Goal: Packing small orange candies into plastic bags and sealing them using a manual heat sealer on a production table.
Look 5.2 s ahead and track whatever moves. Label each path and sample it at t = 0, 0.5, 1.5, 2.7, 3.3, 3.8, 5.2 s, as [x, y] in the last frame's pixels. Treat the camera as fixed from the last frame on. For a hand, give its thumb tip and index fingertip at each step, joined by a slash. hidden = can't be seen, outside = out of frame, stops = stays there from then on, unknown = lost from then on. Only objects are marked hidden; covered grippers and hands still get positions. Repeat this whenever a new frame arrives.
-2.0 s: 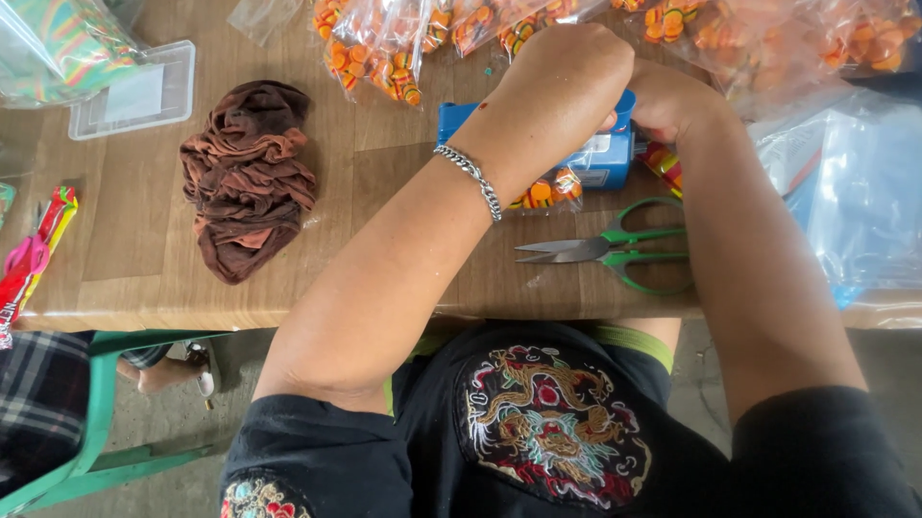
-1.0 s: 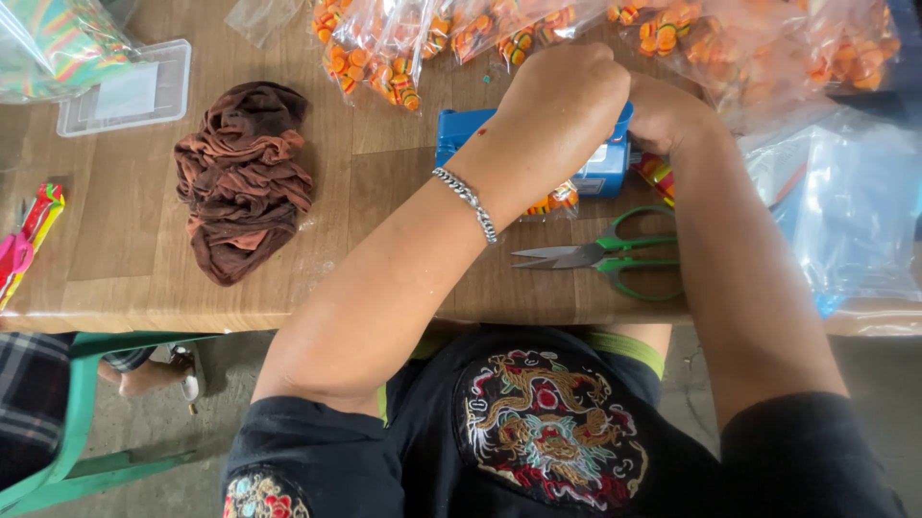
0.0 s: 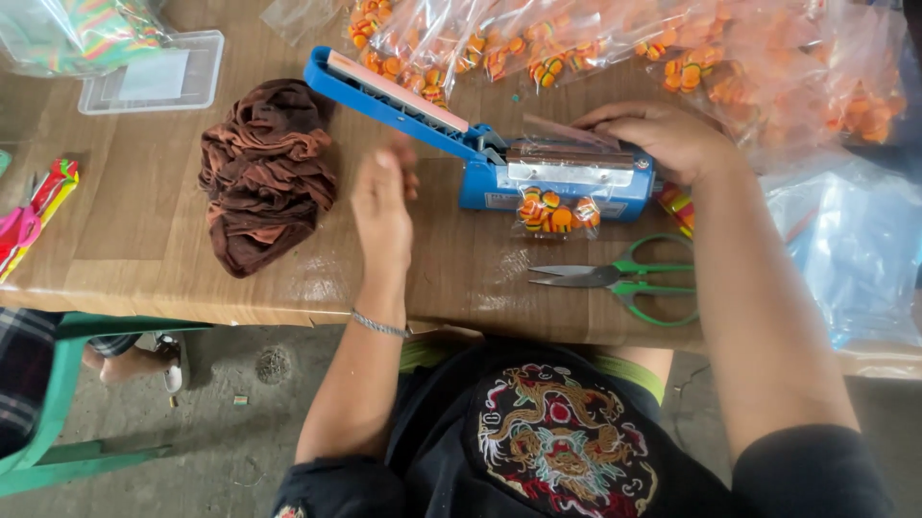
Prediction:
clear bag of orange candies: [559, 204] [559, 204] [559, 204] [559, 204] [559, 204] [559, 203] [577, 189]
clear bag of orange candies: [686, 66] [686, 66] [703, 66] [586, 264] [634, 300] [649, 334] [671, 348]
left hand: [385, 158]/[406, 155] [456, 192]/[456, 178] [461, 203]/[460, 178] [578, 256]/[575, 234] [591, 310]/[591, 302] [524, 235]/[511, 200] [567, 225]/[561, 198]
right hand: [604, 130]/[578, 125] [670, 48]/[652, 45] [760, 60]/[747, 61] [622, 252]/[610, 245] [652, 315]/[634, 298] [692, 360]/[677, 337] [719, 364]/[702, 349]

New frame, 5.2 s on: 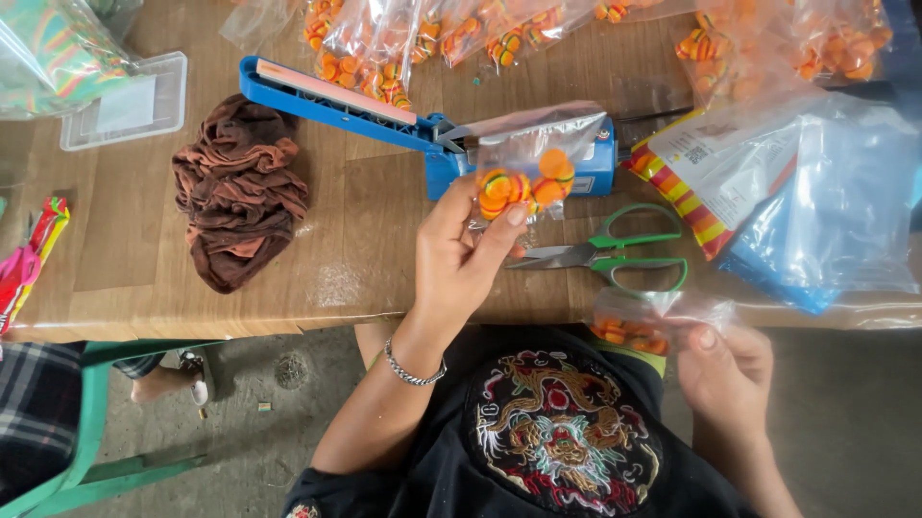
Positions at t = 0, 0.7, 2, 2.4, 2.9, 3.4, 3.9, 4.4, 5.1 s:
clear bag of orange candies: [530, 173] [580, 290] hidden hidden hidden hidden hidden hidden hidden
clear bag of orange candies: [651, 325] [664, 336] [538, 269] [524, 171] [525, 169] [527, 164] [521, 167] [525, 170] [528, 181]
left hand: [517, 212]/[512, 185] [536, 281]/[557, 265] [496, 246]/[491, 256] [491, 129]/[485, 140] [495, 99]/[485, 110] [474, 88]/[472, 114] [488, 85]/[475, 115] [458, 87]/[475, 100] [480, 108]/[495, 125]
right hand: [696, 339]/[679, 324] [699, 340]/[667, 334] [582, 263]/[571, 244] [575, 133]/[577, 131] [575, 97]/[562, 72] [577, 80]/[566, 69] [587, 90]/[585, 82] [574, 69]/[561, 52] [567, 99]/[553, 102]

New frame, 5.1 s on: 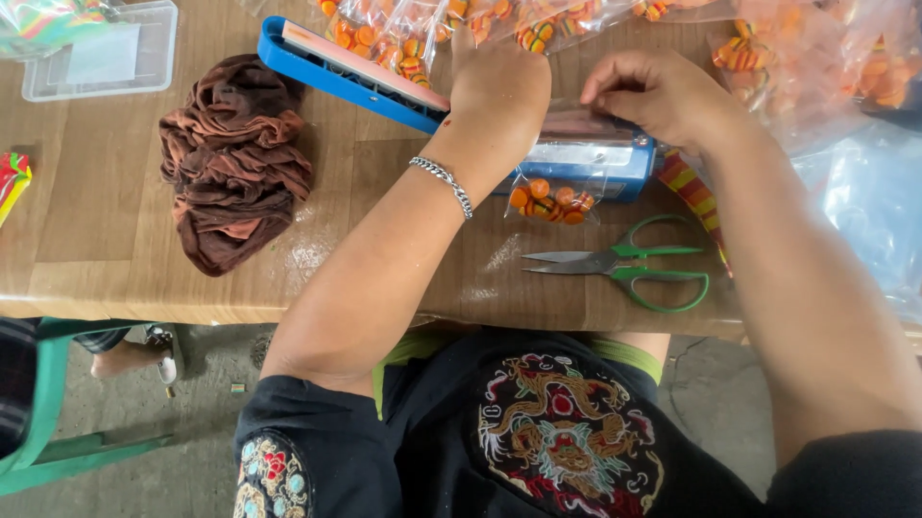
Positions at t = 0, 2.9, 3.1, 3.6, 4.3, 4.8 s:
blue heat sealer with hinged arm: [357, 75] [543, 135] stops
clear bag of orange candies: [555, 184] [573, 210] stops
left hand: [508, 102]/[523, 121] [599, 97]/[545, 108] [605, 100]/[556, 116] [606, 99]/[553, 112] [620, 107]/[619, 131] [610, 108]/[599, 122]
right hand: [600, 100]/[586, 103] [605, 111]/[601, 113] [605, 111]/[601, 112] [601, 106]/[597, 104] [603, 100]/[599, 95] [601, 103]/[594, 96]

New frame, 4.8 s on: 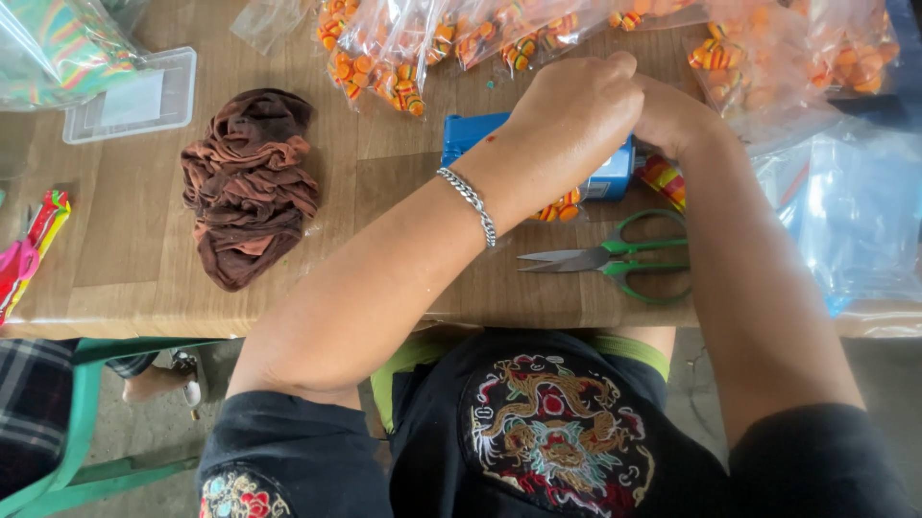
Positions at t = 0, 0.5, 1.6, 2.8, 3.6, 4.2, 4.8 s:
blue heat sealer with hinged arm: [530, 135] [428, 69] [359, 97] stops
left hand: [591, 107]/[581, 120] [383, 34]/[391, 46] [415, 202]/[421, 185] [425, 206]/[432, 197] [437, 212]/[438, 201] stops
right hand: [579, 101]/[574, 96] [595, 116]/[569, 130] [701, 88]/[690, 75] [702, 12]/[723, 19] [777, 118]/[773, 116] [748, 92]/[769, 116] [712, 176]/[720, 96]

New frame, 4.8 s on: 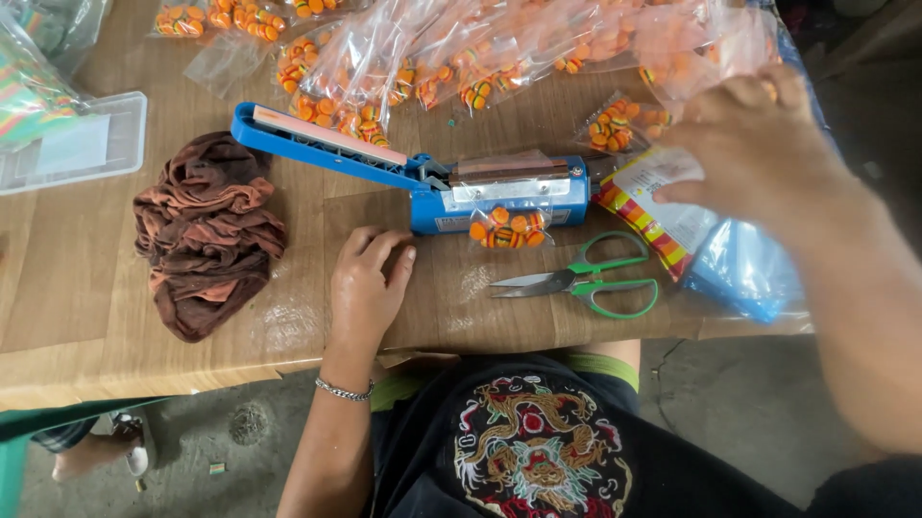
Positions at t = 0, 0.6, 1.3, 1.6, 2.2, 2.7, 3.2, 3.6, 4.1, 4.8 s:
clear bag of orange candies: [509, 219] [509, 219] [509, 219] [509, 219] [509, 219] [511, 221] [516, 219] [512, 213] [520, 213] [543, 239]
clear bag of orange candies: [628, 118] [663, 155] [576, 292] [567, 306] [562, 310] [599, 322] [611, 319] [612, 321] [614, 328] [613, 332]
left hand: [407, 250]/[407, 238] [384, 245]/[389, 232] [550, 297]/[557, 286] [548, 295]/[556, 285] [528, 297]/[539, 290] [495, 262]/[477, 227] [513, 222]/[516, 224] [514, 216]/[512, 222] [524, 219]/[520, 222] [534, 280]/[526, 238]
right hand: [657, 203]/[655, 134] [724, 80]/[736, 111] [637, 326]/[626, 199] [603, 284]/[589, 277] [609, 299]/[588, 292] [646, 326]/[631, 313] [663, 325]/[650, 314] [663, 327]/[651, 315] stops

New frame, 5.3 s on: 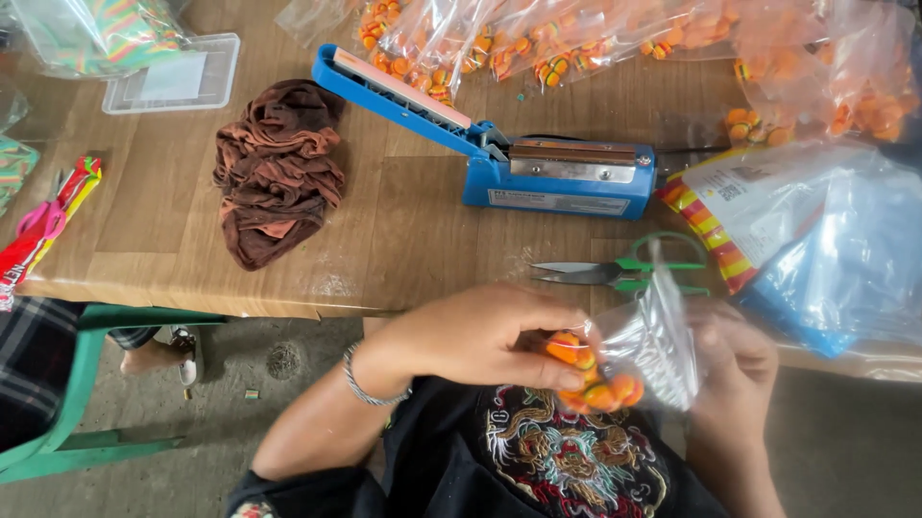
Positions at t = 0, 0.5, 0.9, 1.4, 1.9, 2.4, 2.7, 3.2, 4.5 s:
blue heat sealer with hinged arm: [396, 101] [396, 101] [396, 101] [396, 101] [396, 101] [396, 101] [396, 101] [396, 101] [552, 82]
clear bag of orange candies: [694, 325] [649, 334] [635, 297] [577, 255] [569, 182] [571, 190] stops
left hand: [578, 375]/[588, 354] [476, 77]/[498, 86] [598, 309]/[600, 276] [540, 235]/[535, 236] [524, 123]/[517, 139] [511, 106]/[529, 122] [517, 114]/[534, 131] [517, 118]/[536, 132] [588, 37]/[575, 20]
right hand: [689, 331]/[682, 360] [697, 328]/[677, 324] [689, 297]/[664, 284] [640, 239]/[622, 232] [636, 140]/[622, 142] [616, 111]/[613, 130] [610, 117]/[615, 137] [613, 134]/[605, 100] [612, 139]/[587, 132]

